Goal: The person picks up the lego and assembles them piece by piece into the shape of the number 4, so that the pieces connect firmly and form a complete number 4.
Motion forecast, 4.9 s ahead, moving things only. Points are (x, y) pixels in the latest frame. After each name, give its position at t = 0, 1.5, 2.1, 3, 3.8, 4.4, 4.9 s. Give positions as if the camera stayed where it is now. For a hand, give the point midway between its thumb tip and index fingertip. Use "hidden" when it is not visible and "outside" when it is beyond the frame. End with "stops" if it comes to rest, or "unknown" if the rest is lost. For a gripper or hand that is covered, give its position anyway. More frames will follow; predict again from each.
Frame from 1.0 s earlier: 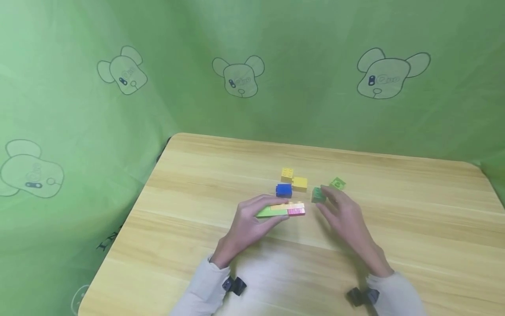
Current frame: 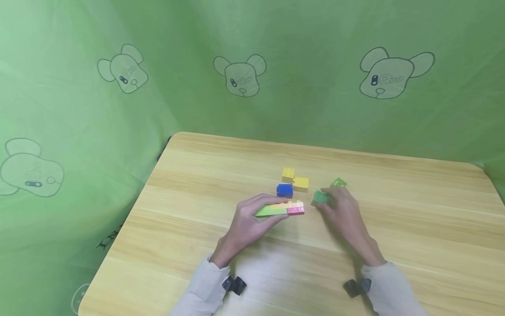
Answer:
flat lime, orange and red lego assembly: (282, 209) (281, 201) (289, 201) (292, 208) (292, 210) (287, 206) (292, 212)
dark green lego brick: (320, 197) (317, 205) (308, 215) (310, 221) (310, 223) (304, 221) (310, 231)
left hand: (298, 209) (299, 200) (304, 200) (311, 210) (312, 212) (306, 205) (306, 212)
right hand: (331, 196) (330, 201) (322, 208) (326, 206) (328, 209) (318, 213) (315, 222)

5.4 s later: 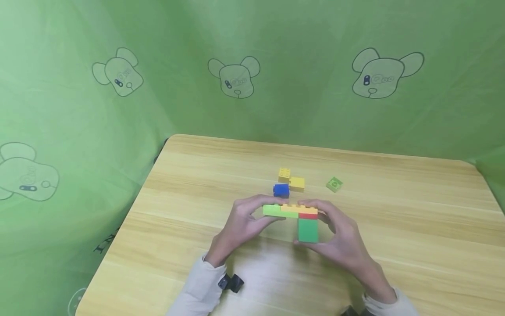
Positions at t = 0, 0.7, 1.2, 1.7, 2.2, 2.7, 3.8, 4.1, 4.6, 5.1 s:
flat lime, orange and red lego assembly: (290, 211) (289, 208) (286, 205) (272, 194) (267, 193) stops
dark green lego brick: (309, 230) (307, 227) (303, 224) (290, 211) (285, 210) (282, 209) (283, 209) (282, 205) stops
yellow lego brick: (297, 184) (297, 184) (297, 184) (297, 184) (297, 184) (297, 184) (299, 199) (300, 204) (293, 214) (287, 219)
left hand: (295, 210) (299, 205) (297, 199) (283, 191) (279, 191) stops
right hand: (314, 222) (312, 220) (311, 215) (306, 207) (307, 197) (308, 192) (313, 197) (313, 202) (305, 211) (299, 214)

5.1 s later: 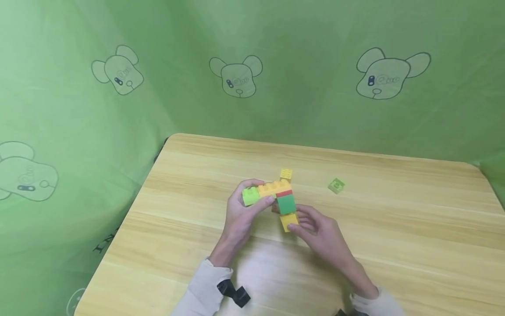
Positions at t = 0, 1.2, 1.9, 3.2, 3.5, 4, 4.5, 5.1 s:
flat lime, orange and red lego assembly: (267, 191) (265, 199) (265, 204) (283, 214) (289, 207) (285, 203) (276, 203) (257, 197)
dark green lego brick: (286, 205) (289, 207) (286, 210) (302, 229) (307, 224) (302, 221) (292, 220) (273, 215)
yellow lego brick: (290, 222) (302, 219) (300, 221) (308, 250) (308, 245) (300, 242) (292, 238) (274, 234)
left hand: (280, 191) (286, 197) (287, 203) (299, 216) (295, 209) (298, 203) (289, 202) (271, 198)
right hand: (301, 216) (313, 211) (310, 216) (313, 217) (319, 212) (315, 210) (311, 207) (306, 194)

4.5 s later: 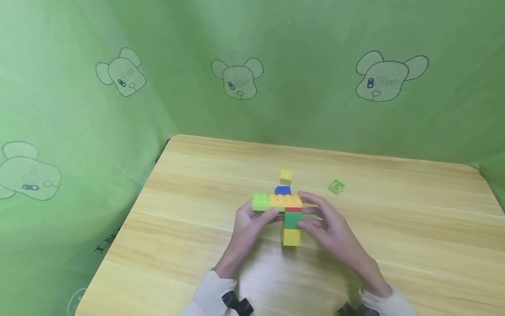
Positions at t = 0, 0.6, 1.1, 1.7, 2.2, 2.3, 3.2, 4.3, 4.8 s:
flat lime, orange and red lego assembly: (277, 203) (258, 197) (261, 200) (260, 200) (261, 199) (261, 199) (267, 200) (278, 203) (277, 204)
dark green lego brick: (293, 220) (274, 215) (276, 218) (276, 218) (276, 219) (276, 218) (283, 219) (292, 222) (290, 225)
yellow lego brick: (292, 237) (274, 232) (275, 236) (274, 236) (274, 236) (275, 236) (280, 237) (288, 240) (286, 240)
blue lego brick: (283, 190) (283, 190) (278, 190) (288, 198) (294, 199) (297, 199) (300, 191) (299, 190) (295, 193)
left hand: (289, 202) (271, 198) (274, 200) (273, 201) (274, 201) (274, 200) (281, 200) (290, 204) (290, 205)
right hand: (311, 207) (307, 194) (292, 188) (298, 194) (306, 194) (308, 193) (314, 185) (317, 184) (307, 195)

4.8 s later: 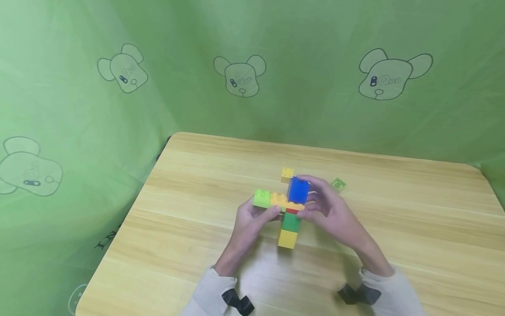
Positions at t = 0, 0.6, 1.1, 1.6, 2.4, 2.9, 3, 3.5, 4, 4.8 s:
flat lime, orange and red lego assembly: (279, 202) (279, 202) (280, 202) (281, 201) (298, 195) (306, 191) (307, 189) (310, 190) stops
dark green lego brick: (292, 223) (293, 223) (294, 224) (296, 221) (309, 216) (315, 212) (316, 211) (319, 212) stops
yellow lego brick: (287, 239) (290, 241) (291, 240) (293, 238) (305, 231) (311, 227) (312, 226) (315, 228) stops
blue lego brick: (298, 190) (299, 192) (300, 192) (299, 190) (318, 187) (328, 183) (329, 181) (332, 183) stops
left hand: (292, 203) (292, 205) (293, 205) (294, 204) (292, 196) (286, 182) (288, 180) (295, 176) (300, 177) (296, 174)
right hand: (309, 193) (308, 197) (309, 197) (309, 195) (328, 192) (337, 188) (338, 187) (342, 189) stops

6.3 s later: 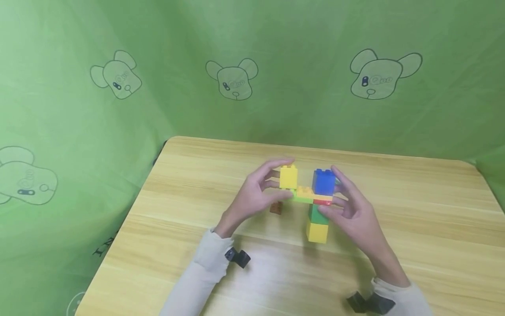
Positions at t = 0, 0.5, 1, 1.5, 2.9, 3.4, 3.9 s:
flat lime, orange and red lego assembly: (305, 195) (304, 198) (304, 201) (303, 198) (282, 190) stops
dark green lego brick: (320, 215) (321, 218) (321, 219) (318, 217) (299, 207) stops
yellow lego brick: (318, 233) (320, 237) (321, 240) (317, 235) (299, 224) (297, 227) (295, 227)
blue lego brick: (324, 183) (322, 183) (321, 185) (321, 183) (300, 176) stops
yellow lego brick: (289, 177) (287, 182) (285, 185) (285, 181) (264, 177) stops
left hand: (304, 177) (303, 188) (300, 190) (300, 184) (292, 187) stops
right hand: (338, 188) (338, 190) (337, 192) (337, 191) (352, 179) (341, 179) (337, 187)

